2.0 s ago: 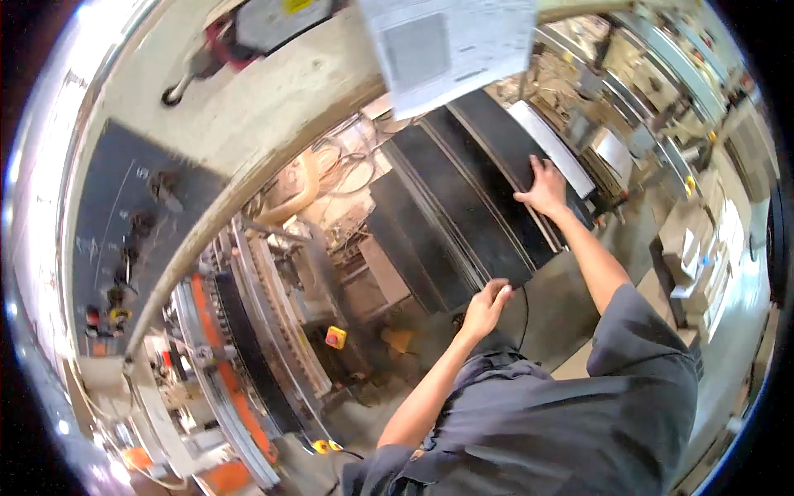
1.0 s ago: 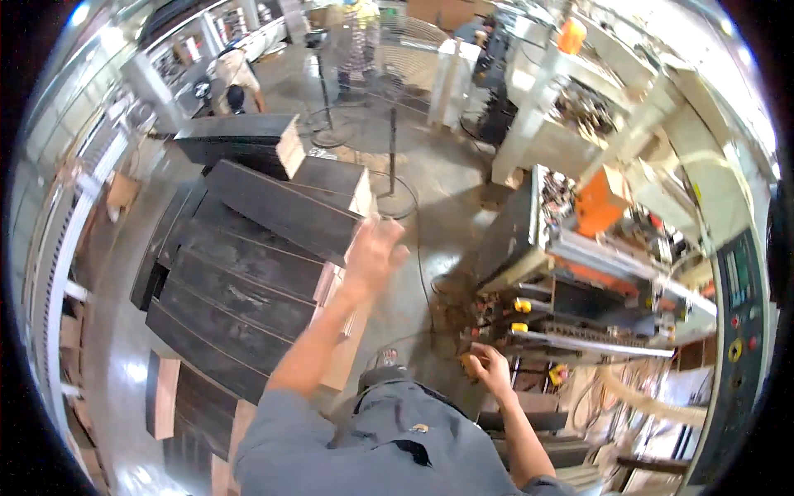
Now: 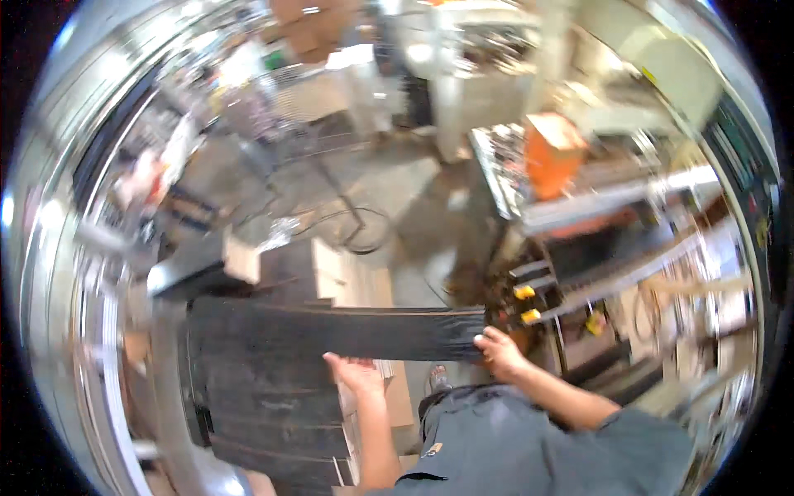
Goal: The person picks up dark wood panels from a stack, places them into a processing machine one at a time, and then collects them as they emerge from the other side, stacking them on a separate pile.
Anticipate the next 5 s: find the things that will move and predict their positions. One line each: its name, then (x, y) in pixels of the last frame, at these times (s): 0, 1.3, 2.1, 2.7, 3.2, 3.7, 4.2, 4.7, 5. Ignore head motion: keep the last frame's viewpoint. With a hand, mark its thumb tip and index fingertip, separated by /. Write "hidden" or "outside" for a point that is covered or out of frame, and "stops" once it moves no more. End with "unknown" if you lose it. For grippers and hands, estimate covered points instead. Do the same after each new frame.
long dark wood panel: (347, 332) (624, 235) (595, 251) (595, 246) (594, 245) (605, 241) (605, 240) (613, 238) (605, 239)
left hand: (328, 357)/(345, 341) (554, 275)/(523, 263) (558, 287)/(542, 265) (561, 283)/(543, 263) (556, 281)/(537, 262) stops
right hand: (475, 338)/(472, 332) (627, 236)/(631, 239) (643, 256)/(646, 247) (638, 250)/(642, 242) (633, 251)/(639, 240) (622, 243)/(629, 241) (622, 245)/(630, 243) unknown

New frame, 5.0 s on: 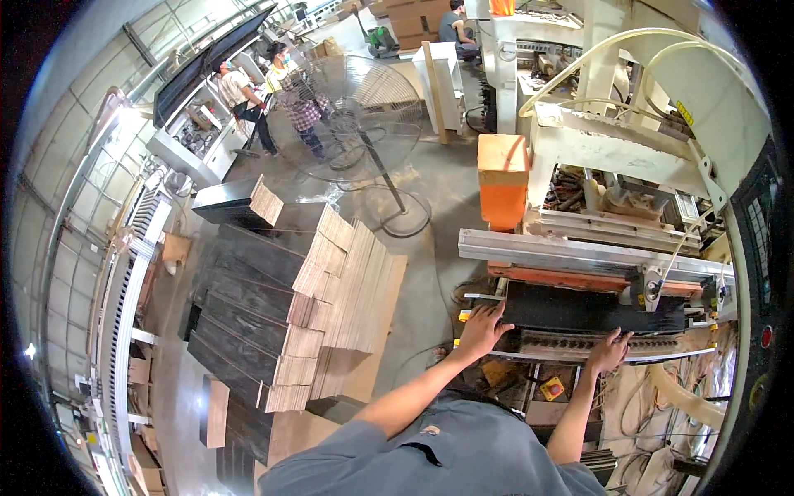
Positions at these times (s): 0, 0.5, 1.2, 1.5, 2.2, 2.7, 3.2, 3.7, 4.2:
long dark wood panel: (583, 310) (583, 310) (588, 313) (589, 355) outside outside outside outside outside
left hand: (512, 326)/(503, 300) (513, 326)/(503, 300) (516, 324)/(510, 296) (515, 325)/(515, 306) (511, 486)/(519, 475) outside (493, 429)/(501, 420) (432, 341)/(439, 335) (318, 260)/(301, 237)
right hand: (619, 327)/(632, 331) (619, 329)/(633, 332) (593, 330)/(582, 327) (592, 366)/(588, 361) outside outside outside outside (466, 446)/(475, 439)

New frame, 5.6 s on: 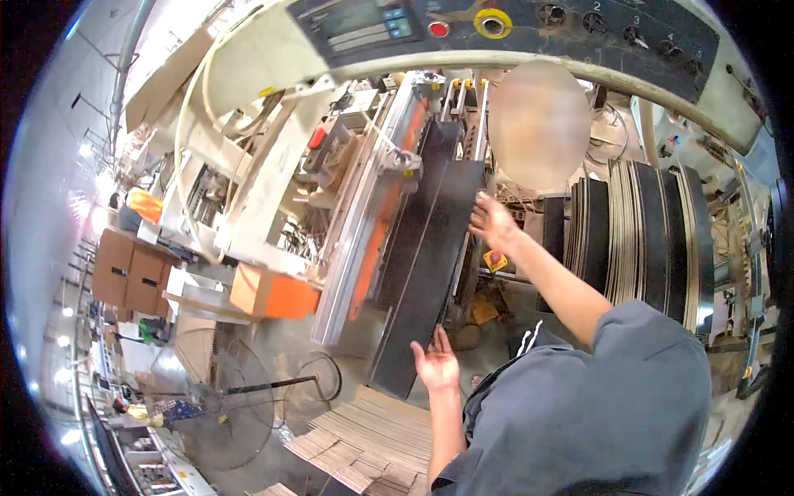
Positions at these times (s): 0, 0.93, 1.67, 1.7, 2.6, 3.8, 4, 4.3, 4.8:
long dark wood panel: (432, 267) (396, 185) (391, 248) (389, 247) (394, 227) (403, 232) (393, 241) (387, 241) (383, 244)
left hand: (409, 344)/(428, 331) (427, 304)/(395, 317) (433, 304)/(408, 305) (433, 304)/(408, 305) (435, 307)/(408, 308) (424, 301)/(403, 304) (426, 307)/(403, 309) (433, 302)/(408, 304) (418, 305)/(399, 297)
right hand: (482, 192)/(478, 199) (452, 175)/(459, 161) (462, 183)/(465, 175) (462, 184)/(465, 176) (457, 186)/(463, 176) (449, 207)/(456, 191) (441, 241)/(445, 231) (442, 256)/(437, 259) (449, 253)/(448, 262)

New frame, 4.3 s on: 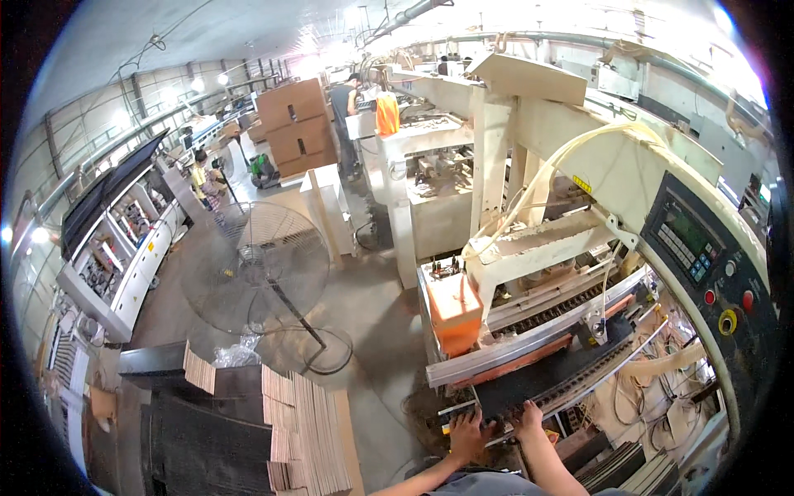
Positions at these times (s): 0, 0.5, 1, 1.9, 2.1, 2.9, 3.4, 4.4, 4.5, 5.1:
long dark wood panel: (552, 372) (555, 374) (551, 369) (567, 379) (567, 395) hidden hidden hidden hidden hidden
long dark wood panel: hidden hidden hidden hidden hidden hidden hidden (214, 435) (214, 438) (256, 448)
left hand: (494, 423)/(478, 406) (489, 416)/(484, 398) (482, 434)/(476, 410) (488, 422)/(488, 405) (489, 415)/(492, 402) outside outside (286, 423)/(267, 404) (260, 416)/(240, 401) (285, 489)/(304, 482)
right hand: (528, 401)/(522, 398) (532, 403)/(525, 407) (525, 401)/(521, 400) (527, 403)/(531, 412) (541, 423)/(544, 426) unknown

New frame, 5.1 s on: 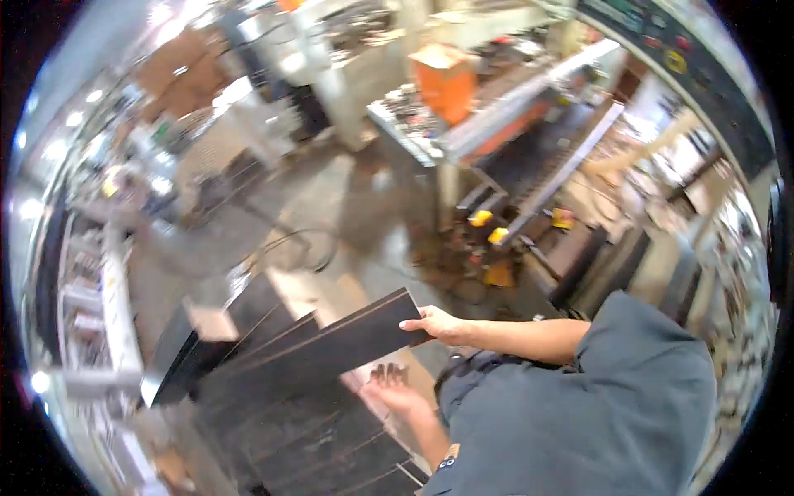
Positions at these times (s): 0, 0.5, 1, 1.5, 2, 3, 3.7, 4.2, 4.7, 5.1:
long dark wood panel: (310, 357) (502, 262) (565, 152) (558, 132) (551, 137) (533, 155) (545, 143) (560, 135) stops
left hand: (364, 389)/(375, 368) (369, 335)/(377, 315) (481, 219)/(480, 219) (506, 197)/(472, 198) (505, 205)/(481, 201) (518, 206)/(495, 204) (509, 209)/(489, 203) (498, 209)/(477, 202) stops
right hand: (405, 321)/(402, 320) (592, 211)/(582, 217) (573, 147)/(566, 153) (557, 132)/(563, 142) (556, 146)/(566, 143) (569, 146)/(579, 142) (564, 148)/(575, 144) stops

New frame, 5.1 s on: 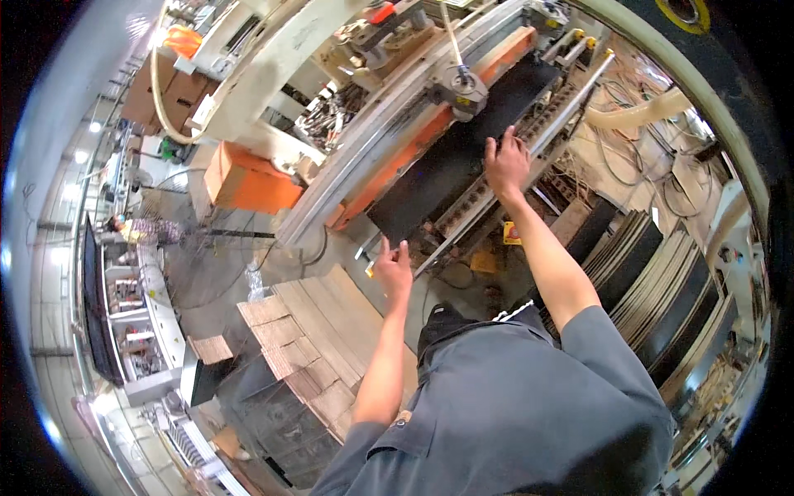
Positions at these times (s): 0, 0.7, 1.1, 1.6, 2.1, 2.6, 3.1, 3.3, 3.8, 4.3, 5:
long dark wood panel: (459, 151) (474, 144) (452, 155) (418, 161) (475, 186) (608, 249) (681, 354) (688, 383) (694, 376) (669, 412) hidden
left hand: (405, 242)/(385, 237) (402, 244)/(380, 237) (413, 246)/(383, 240) (408, 244)/(382, 229) (391, 237)/(382, 223) (413, 226)/(412, 203) (622, 401)/(624, 386) (633, 425)/(633, 410) (560, 383)/(568, 369) (421, 332)/(420, 322) (279, 366)/(260, 366)
right hand: (490, 139)/(513, 126) (486, 140)/(510, 128) (490, 141)/(512, 129) (488, 154)/(487, 156) (515, 175)/(518, 176) (615, 248)/(605, 247) (682, 340)/(684, 343) (669, 362)/(693, 370) (672, 384)/(687, 382) (525, 326)/(530, 307) (241, 465)/(234, 479)

